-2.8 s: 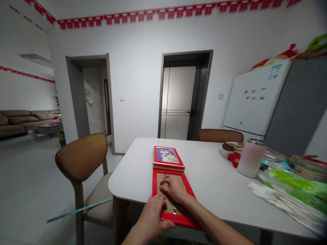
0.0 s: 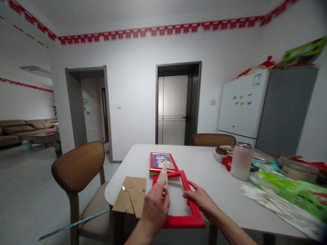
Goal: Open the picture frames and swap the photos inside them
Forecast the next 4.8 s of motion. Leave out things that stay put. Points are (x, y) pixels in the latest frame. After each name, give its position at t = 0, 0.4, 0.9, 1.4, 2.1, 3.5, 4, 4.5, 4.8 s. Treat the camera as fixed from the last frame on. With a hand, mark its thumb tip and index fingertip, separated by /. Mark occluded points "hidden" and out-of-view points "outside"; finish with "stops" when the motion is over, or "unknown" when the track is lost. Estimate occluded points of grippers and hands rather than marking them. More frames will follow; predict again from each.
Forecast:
red picture frame: (176, 199) (178, 204) (177, 206) (177, 205) stops
brown backing board with stand: (131, 195) (131, 195) (131, 195) (131, 195) (131, 195) (131, 195) (139, 191) (176, 201) (176, 201)
photo of couple in red dress and dark suit: (163, 178) (150, 197) (150, 199) (150, 196) (174, 198) (175, 201) (175, 201) hidden hidden
left hand: (165, 193)/(168, 182) (139, 203)/(134, 196) (137, 210)/(135, 201) (147, 213)/(155, 200) (159, 201)/(154, 189) (137, 223)/(138, 196) (131, 203)/(138, 193) (175, 219)/(178, 212) (178, 229)/(175, 212)
right hand: (185, 191)/(184, 180) (192, 197)/(190, 192) (191, 198)/(190, 194) (191, 197)/(189, 190) (185, 193)/(179, 183) (179, 189)/(179, 185) (145, 206)/(144, 192) (190, 215)/(185, 204) (186, 212)/(182, 206)

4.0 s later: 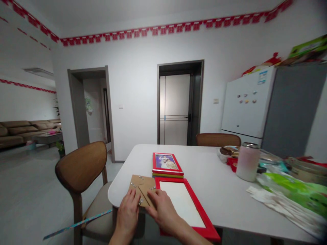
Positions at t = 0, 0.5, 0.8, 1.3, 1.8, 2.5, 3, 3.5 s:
brown backing board with stand: (143, 192) (181, 203) (181, 203) (178, 204) stops
left hand: (134, 204)/(141, 193) (180, 221)/(182, 214) (183, 231)/(180, 214) (184, 240)/(177, 214) (182, 244)/(177, 215) outside/(175, 215) (181, 244)/(175, 212) (176, 235)/(172, 210)
right hand: (149, 207)/(147, 193) (196, 217)/(189, 205) (191, 214)/(187, 207) (188, 200)/(188, 204) (180, 190)/(177, 188) (172, 183)/(172, 185) (166, 198)/(165, 205) (186, 225)/(177, 230)

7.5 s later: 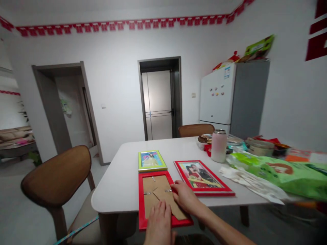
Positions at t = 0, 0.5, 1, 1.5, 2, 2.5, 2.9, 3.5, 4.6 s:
red picture frame: (162, 198) (160, 199) (158, 199) (160, 199) (161, 199) (163, 199) (166, 207) (164, 196) (168, 198)
brown backing board with stand: (161, 197) (157, 197) (157, 197) (157, 197) (157, 197) (159, 196) (152, 189) (127, 199) (116, 201)
purple wedding photo: hidden hidden hidden hidden hidden hidden hidden (163, 194) (142, 196)
left hand: (170, 230)/(167, 204) (161, 232)/(159, 216) (160, 230)/(156, 206) (159, 231)/(157, 211) (161, 234)/(156, 205) (162, 230)/(158, 208) (144, 194)/(140, 183) (114, 200)/(114, 190) (127, 204)/(122, 195)
right hand: (174, 192)/(171, 191) (165, 186)/(163, 185) (148, 190)/(146, 193) (159, 205)/(153, 203) (155, 180)/(155, 180) (167, 200)/(163, 191) (157, 191)/(154, 183) (180, 195)/(178, 185) (182, 192)/(180, 183)

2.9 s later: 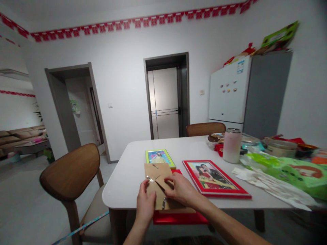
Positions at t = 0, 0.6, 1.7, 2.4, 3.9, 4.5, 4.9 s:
red picture frame: (178, 206) (174, 195) (178, 197) stops
brown backing board with stand: (163, 187) (137, 195) (129, 197) (129, 197) (129, 197) (134, 195) (153, 188)
purple wedding photo: hidden (173, 193) (152, 193) (152, 194) (174, 193) (175, 189) (175, 189)
left hand: (155, 192)/(150, 181) (124, 196)/(124, 186) (138, 201)/(132, 192) (147, 215)/(146, 197) (166, 216)/(165, 195) (119, 214)/(126, 197) (146, 207)/(149, 193)
right hand: (167, 190)/(164, 182) (191, 195)/(188, 185) (193, 191)/(190, 183) (170, 191)/(168, 182) (179, 180)/(181, 182) (144, 202)/(143, 191) (165, 202)/(160, 189)

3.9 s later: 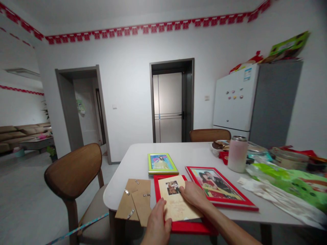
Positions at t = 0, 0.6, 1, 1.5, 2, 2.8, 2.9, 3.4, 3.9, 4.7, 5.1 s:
red picture frame: (180, 203) (180, 203) (180, 203) (180, 203) (182, 201) (180, 202) (178, 201) (178, 202) (176, 204) (179, 207) (178, 196)
brown backing board with stand: (135, 200) (137, 198) (157, 192) (180, 199) (178, 200) (178, 200) (178, 200) (178, 200) (178, 200) (178, 200) (181, 194)
left hand: (168, 222)/(167, 200) (119, 217)/(127, 200) (147, 211)/(151, 197) (174, 220)/(175, 209) (181, 235)/(177, 211) (179, 233)/(172, 207) (177, 232)/(172, 207) (177, 232)/(171, 207) (176, 237)/(172, 209) (182, 242)/(180, 220) (185, 225)/(182, 200)
right hand: (182, 186)/(184, 189) (145, 206)/(145, 195) (167, 207)/(162, 194) (193, 212)/(184, 203) (190, 193)/(188, 198) (187, 198)/(182, 198) (183, 210)/(178, 211) (184, 224)/(183, 227) (162, 198)/(163, 206) (172, 178)/(172, 181) (200, 190)/(196, 189)

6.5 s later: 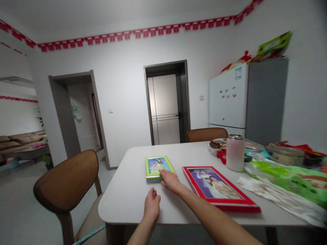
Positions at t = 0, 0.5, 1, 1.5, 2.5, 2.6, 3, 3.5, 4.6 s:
lime green picture frame: (159, 167) (161, 179) (166, 197) (170, 214) (167, 211) (167, 211) (166, 210) (168, 214) (170, 214)
small brown backing board with stand: hidden hidden (166, 196) (169, 214) (162, 209) stops
left hand: (158, 196)/(155, 187) (152, 190)/(150, 187) (171, 219)/(172, 201) outside/(193, 236) outside/(164, 220) outside/(164, 222) outside/(165, 227) outside/(164, 225) (163, 234)/(156, 206)
right hand: (164, 182)/(160, 172) (158, 193)/(155, 187) (183, 189)/(175, 181) (189, 211)/(184, 206) (173, 229)/(167, 230) (171, 226)/(166, 230) (159, 209)/(156, 209) (158, 192)/(159, 195) (170, 207)/(169, 207)

